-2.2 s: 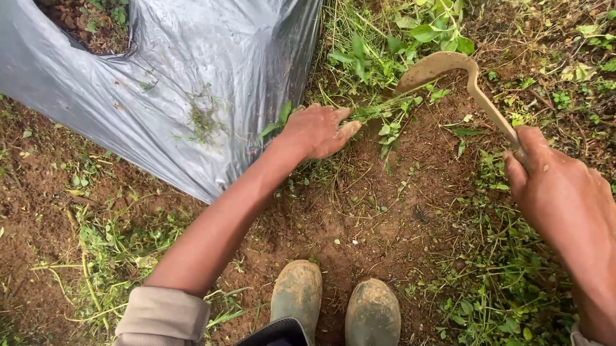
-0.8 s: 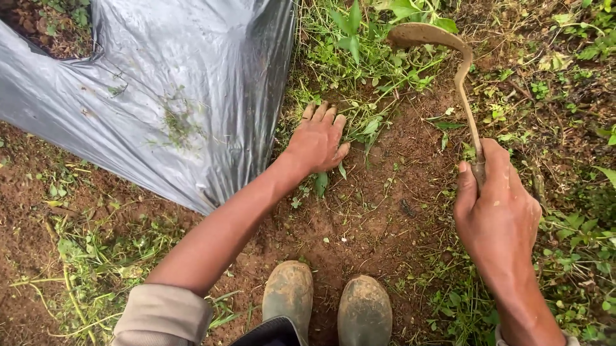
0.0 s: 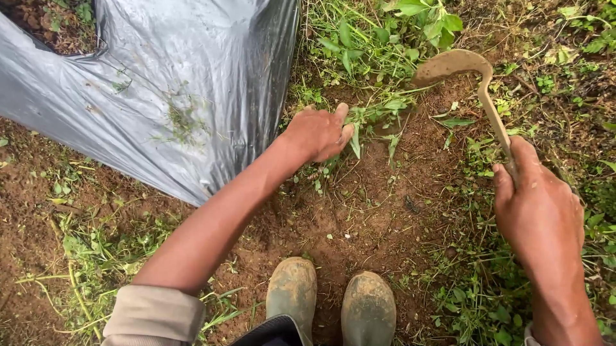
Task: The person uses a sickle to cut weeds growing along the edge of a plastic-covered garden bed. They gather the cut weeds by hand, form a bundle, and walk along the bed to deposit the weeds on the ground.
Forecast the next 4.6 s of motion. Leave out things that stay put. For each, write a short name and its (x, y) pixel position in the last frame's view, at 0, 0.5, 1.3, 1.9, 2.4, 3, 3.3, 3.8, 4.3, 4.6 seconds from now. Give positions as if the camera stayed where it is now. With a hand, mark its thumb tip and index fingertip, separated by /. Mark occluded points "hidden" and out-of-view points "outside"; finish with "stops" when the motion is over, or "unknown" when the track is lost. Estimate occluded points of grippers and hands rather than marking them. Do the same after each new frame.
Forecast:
sickle with wooden handle: (484, 94) (574, 74) (501, 91) (449, 111) (400, 109) (425, 94) (408, 105) (414, 108) (411, 118) (408, 122)
small clump of leafy weeds: (368, 120) (368, 146) (351, 142) stops
left hand: (352, 128)/(341, 115) (352, 157)/(352, 139) (336, 106)/(335, 98) (309, 91)/(300, 94) (304, 92)/(301, 99) (301, 101)/(302, 102) (301, 105)/(304, 106) (311, 94)/(314, 83) (315, 93)/(314, 95) (313, 89)/(314, 84)
right hand: (500, 169)/(511, 144) (542, 125)/(556, 120) (480, 141)/(492, 114) (430, 174)/(432, 159) (399, 164)/(398, 150) (392, 154)/(391, 145) (397, 161)/(397, 155) (398, 164)/(400, 154) (397, 170)/(398, 160) (395, 170)/(395, 160)

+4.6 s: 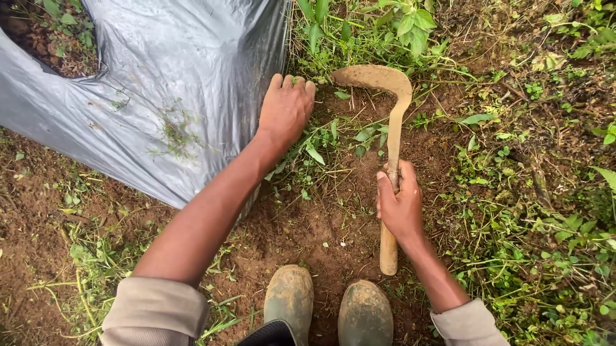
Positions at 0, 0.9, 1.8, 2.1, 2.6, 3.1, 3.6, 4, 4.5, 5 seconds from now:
sickle with wooden handle: (395, 130) (363, 136) (364, 136) (361, 141) (363, 148) (376, 137) (381, 137) (381, 151) (382, 158) (380, 148)
left hand: (302, 99)/(304, 95) (287, 111)/(285, 114) (291, 130)/(287, 118) (291, 131)/(289, 118) (293, 131)/(291, 116) (291, 129)/(297, 122) (317, 143)/(322, 142) (305, 115)/(290, 106) (298, 144)/(281, 137) (290, 154)/(288, 158)
right hand: (383, 176)/(384, 167) (359, 176)/(359, 169) (358, 180)/(358, 175) (356, 185)/(355, 176) (359, 194)/(357, 185) (363, 186)/(363, 177) (366, 190)/(364, 177) (369, 194)/(368, 184) (372, 201)/(371, 195) (378, 194)/(376, 189)

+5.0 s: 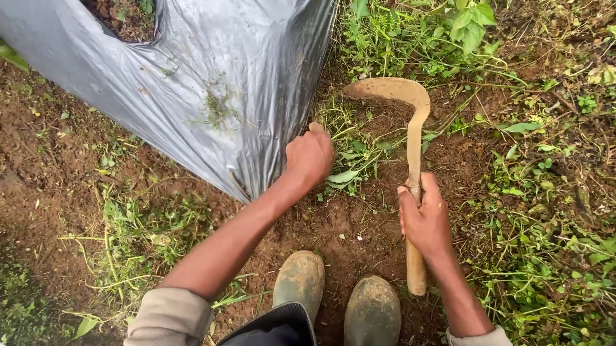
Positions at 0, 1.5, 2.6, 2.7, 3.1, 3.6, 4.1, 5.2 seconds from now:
sickle with wooden handle: (414, 146) (433, 134) (457, 135) (430, 138) (417, 191) (406, 163) (437, 149) (404, 186)
small clump of leafy weeds: (354, 156) (354, 156) (354, 156) (354, 156) (360, 189) (361, 197) stops
left hand: (320, 142)/(317, 147) (326, 147)/(320, 145) (329, 165)/(328, 165) (328, 168)/(328, 164) (335, 197)/(339, 195) (348, 186)/(347, 153) (349, 189)/(348, 152) (349, 184)/(350, 146)
right hand: (406, 192)/(405, 187) (400, 184)/(398, 178) (427, 182)/(427, 170) (408, 186)/(406, 176) (420, 230)/(417, 223) (399, 195)/(396, 191) (424, 184)/(426, 173) (404, 221)/(407, 215)

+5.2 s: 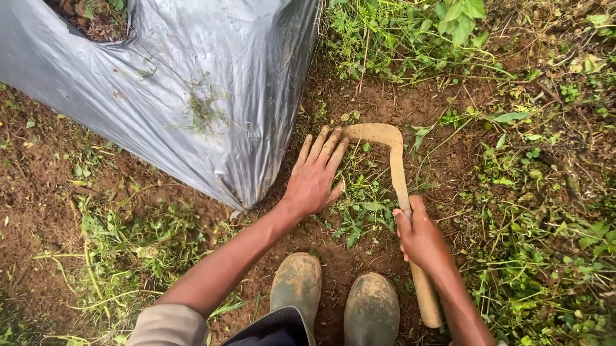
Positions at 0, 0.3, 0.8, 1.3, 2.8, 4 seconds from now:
sickle with wooden handle: (398, 181) (431, 147) (416, 170) (403, 183) (409, 216) (364, 156)
small clump of leafy weeds: (364, 197) (364, 197) (364, 197) (364, 197) (367, 210) hidden
left hand: (343, 181)/(343, 143) (342, 183)/(339, 152) (342, 184)/(343, 153) (341, 189)/(339, 154) (350, 197)/(362, 168) (249, 233)/(231, 201)
right hand: (400, 216)/(402, 209) (423, 184)/(424, 175) (416, 205)/(417, 196) (408, 223)/(409, 214) (413, 255)/(413, 256) (360, 181)/(365, 176)

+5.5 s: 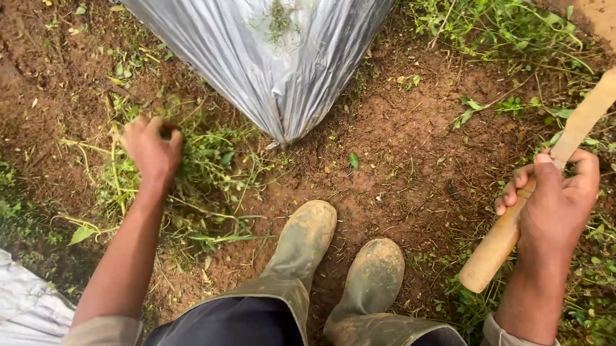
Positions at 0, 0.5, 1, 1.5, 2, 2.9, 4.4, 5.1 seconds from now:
sickle with wooden handle: (577, 130) (465, 106) (204, 97) (210, 123) (238, 137) (237, 131) (250, 127) (241, 134)
bundle of cut weeds: (183, 173) (183, 173) (183, 173) (164, 176) (181, 142) (180, 148) (196, 148) (188, 149)
left hand: (178, 127)/(178, 128) (236, 159)/(224, 141) (103, 225)/(74, 219) (135, 222)/(137, 239) (149, 167)/(145, 183) (87, 144)/(106, 148) (134, 181)/(134, 185) (144, 202)/(158, 208)
right hand: (542, 157)/(550, 159) (447, 144)/(459, 135) (224, 134)/(219, 122) (220, 140)/(221, 136) (241, 150)/(244, 137) (245, 148)/(249, 134) (262, 143)/(264, 132) (250, 151)/(258, 147)

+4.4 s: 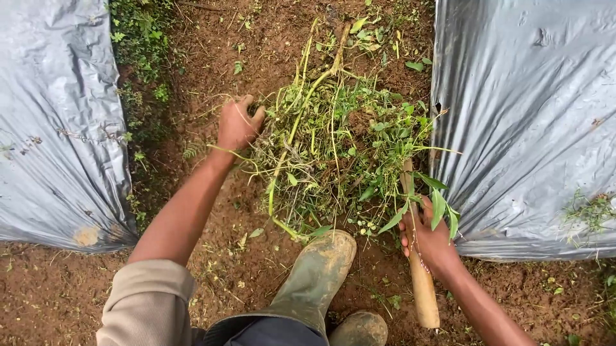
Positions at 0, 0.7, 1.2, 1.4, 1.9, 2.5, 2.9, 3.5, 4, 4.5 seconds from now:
sickle with wooden handle: (409, 192) (407, 199) (406, 210) (410, 205) (441, 207) hidden hidden hidden hidden hidden
bundle of cut weeds: (342, 149) (344, 153) (360, 147) (365, 134) (379, 117) outside hidden hidden hidden hidden
left hand: (263, 115)/(257, 114) (270, 155)/(261, 156) (326, 151)/(293, 153) (316, 144)/(298, 151) (298, 126)/(295, 133) outside unknown
right hand: (411, 219)/(412, 205) (406, 224)/(403, 217) (395, 230)/(400, 211) (399, 219)/(405, 195) (425, 215)/(435, 185) unknown

